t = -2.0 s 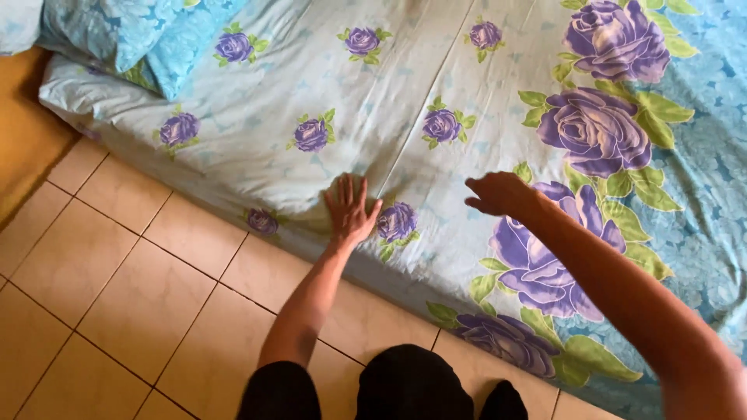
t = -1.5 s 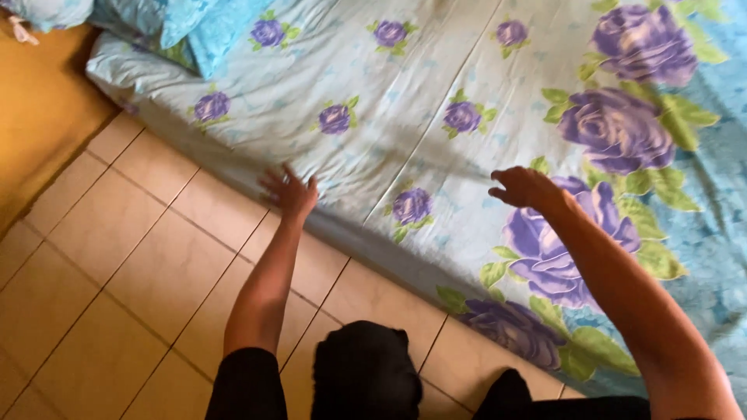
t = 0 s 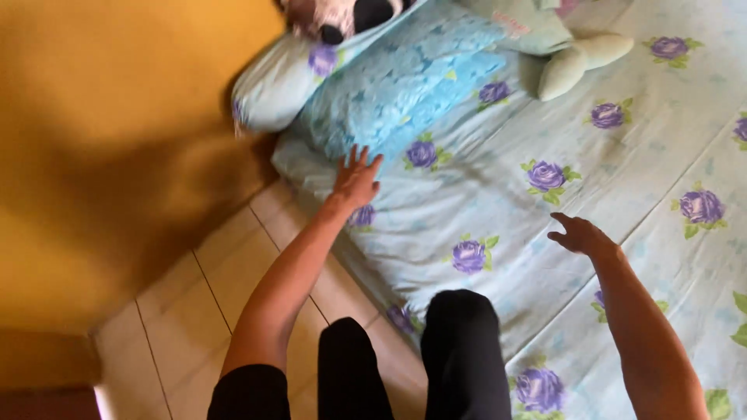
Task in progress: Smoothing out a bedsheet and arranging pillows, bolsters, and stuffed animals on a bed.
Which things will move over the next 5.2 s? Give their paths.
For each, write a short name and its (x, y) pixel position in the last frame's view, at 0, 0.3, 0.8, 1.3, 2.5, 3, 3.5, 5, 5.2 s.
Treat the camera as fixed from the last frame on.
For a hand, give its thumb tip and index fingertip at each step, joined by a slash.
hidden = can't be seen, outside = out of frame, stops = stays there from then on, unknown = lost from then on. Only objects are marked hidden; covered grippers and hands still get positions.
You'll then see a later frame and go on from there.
folded blanket with large dots: (344, 14) (344, 14) (344, 14) (344, 14) (383, 65) (375, 56) (359, 81) (372, 127) (370, 121)
left hand: (377, 184)/(380, 157) (360, 139)/(359, 113) (363, 96)/(347, 72) (309, 31)/(297, 40) (349, 9)/(341, 17) (334, 10)/(325, 1) (303, 77)/(321, 59) (372, 53)/(373, 42) (362, 64)/(367, 55)
right hand: (548, 234)/(551, 215) (580, 220)/(589, 201) (397, 84)/(394, 63) (383, 74)/(391, 55) (450, 3)/(429, 30) (396, 17)/(407, 14) (406, 56)/(406, 62) (387, 65)/(397, 71) (396, 69)/(408, 78)

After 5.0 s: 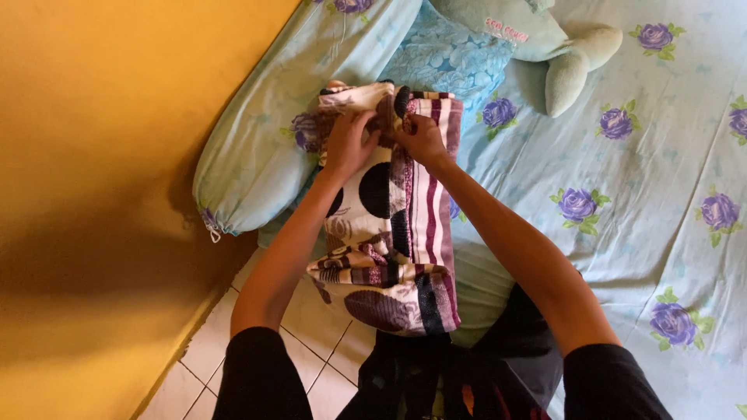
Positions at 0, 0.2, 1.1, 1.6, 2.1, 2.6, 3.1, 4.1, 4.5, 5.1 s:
folded blanket with large dots: (388, 210) (386, 206) (385, 201) (389, 200) (390, 189) (393, 128) (384, 120) (392, 121) (395, 116) (388, 129)
left hand: (379, 129)/(376, 113) (373, 150)/(376, 137) (372, 241)/(372, 218) (342, 285)/(358, 271) (335, 230)/(327, 188) (322, 93)/(307, 89) (338, 93)/(298, 71) (358, 110)/(350, 68) (369, 106)/(360, 70) (360, 114)/(304, 88)
right hand: (392, 131)/(402, 132) (405, 135)/(419, 139) (404, 255)/(393, 232) (414, 238)/(409, 232) (462, 167)/(445, 173) (436, 139)/(440, 122) (423, 109)/(439, 128) (349, 107)/(359, 71) (379, 102)/(399, 67) (428, 121)/(459, 119)

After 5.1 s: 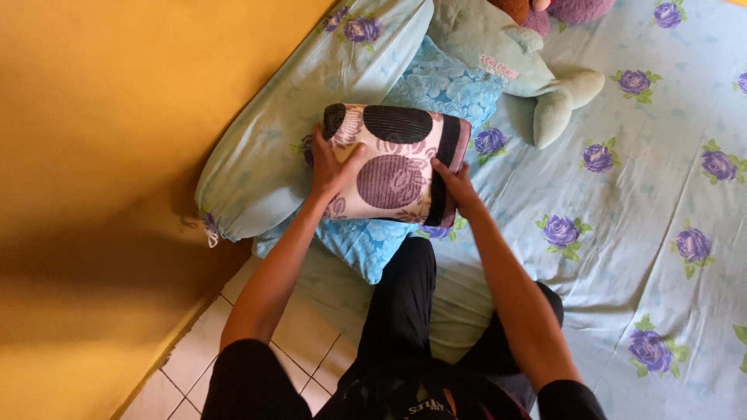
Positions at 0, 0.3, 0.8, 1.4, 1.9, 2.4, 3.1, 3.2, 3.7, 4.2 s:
folded blanket with large dots: (392, 165) (390, 163) (386, 136) (389, 137) (388, 132) (388, 127) (395, 134) (396, 133) (392, 130) (392, 126)
left hand: (367, 150)/(318, 123) (349, 143)/(330, 147) (351, 152)/(317, 133) (355, 135)/(337, 111) (351, 135)/(313, 112) (344, 147)/(309, 149) (342, 172)/(328, 149) (337, 165)/(329, 147) (335, 158)/(315, 148) (345, 147)/(319, 130)
right hand: (429, 159)/(456, 158) (427, 157)/(441, 156) (374, 109)/(375, 81) (382, 111)/(385, 89) (440, 126)/(468, 136) (423, 123)/(447, 105) (383, 155)/(410, 111) (384, 158)/(411, 112) (385, 160)/(411, 117) (376, 166)/(394, 123)

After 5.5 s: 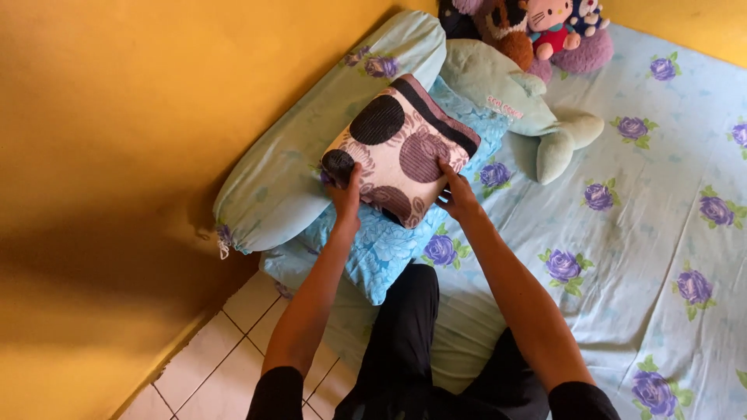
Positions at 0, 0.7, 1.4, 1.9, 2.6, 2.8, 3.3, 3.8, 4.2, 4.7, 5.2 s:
folded blanket with large dots: (399, 149) (340, 84) (351, 104) (346, 109) (338, 104) stops
left hand: (368, 163)/(332, 177) (287, 92)/(272, 100) (344, 114)/(314, 87) (331, 125)/(312, 93) (389, 202)/(380, 177) (389, 226)/(374, 198) (394, 222)/(377, 193) (391, 220)/(376, 191) (392, 177)/(395, 164) (416, 210)/(397, 180) (424, 192)/(408, 163)
right hand: (438, 155)/(449, 169) (363, 95)/(383, 96) (317, 89)/(317, 74) (324, 125)/(323, 90) (377, 207)/(372, 184) (392, 185)/(389, 158) (432, 112)/(434, 101) (418, 133)/(424, 111) (385, 257)/(374, 240) (442, 134)/(442, 112) (411, 141)/(408, 118)

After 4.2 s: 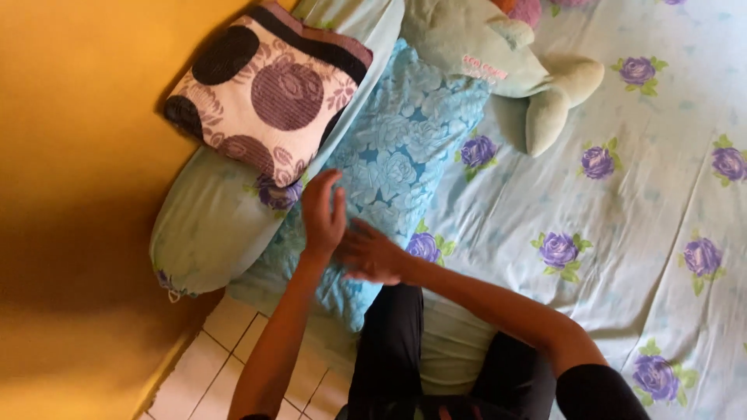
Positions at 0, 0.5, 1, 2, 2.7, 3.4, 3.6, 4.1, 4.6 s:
left hand: (339, 189)/(341, 172) (373, 223)/(348, 189) (381, 199)/(358, 166) (381, 302)/(365, 267) (324, 279)/(296, 253) (353, 261)/(334, 231) (366, 270)/(346, 235) (361, 248)/(342, 219) (360, 248)/(341, 219)
right hand: (344, 279)/(332, 257) (399, 117)/(397, 90) (362, 134)/(355, 106) (371, 237)/(366, 207) (355, 318)/(328, 270) (352, 271)/(350, 245) (374, 252)/(373, 225) (360, 248)/(358, 218) (360, 247)/(359, 216)

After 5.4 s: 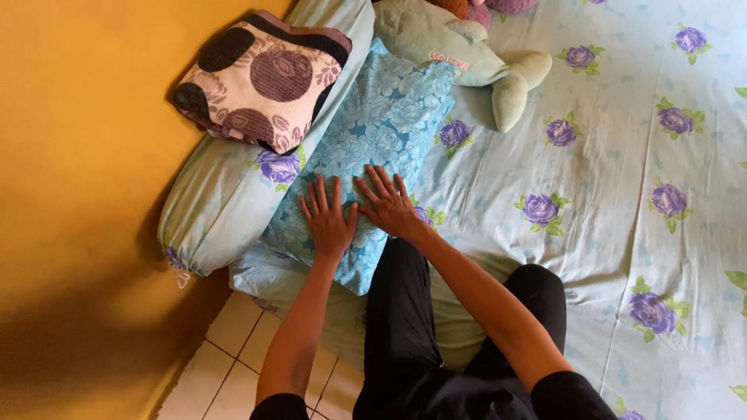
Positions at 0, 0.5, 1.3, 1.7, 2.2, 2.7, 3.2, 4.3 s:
pale green plush dolphin: (448, 44) (448, 44) (448, 44) (448, 44) (450, 26) (445, 28) (452, 19) (476, 24)
left hand: (358, 202)/(337, 178) (376, 189)/(364, 163) (491, 159)/(495, 135) (498, 121)/(495, 110) (478, 60)/(482, 33) (478, 54)/(477, 18) (467, 51)/(456, 18) (475, 210)/(478, 185)
right hand: (357, 207)/(353, 178) (401, 191)/(402, 161) (535, 174)/(547, 153) (529, 128)/(530, 126) (540, 118)/(548, 116) (519, 91)/(535, 89) (506, 85)/(516, 57) (601, 265)/(610, 245)

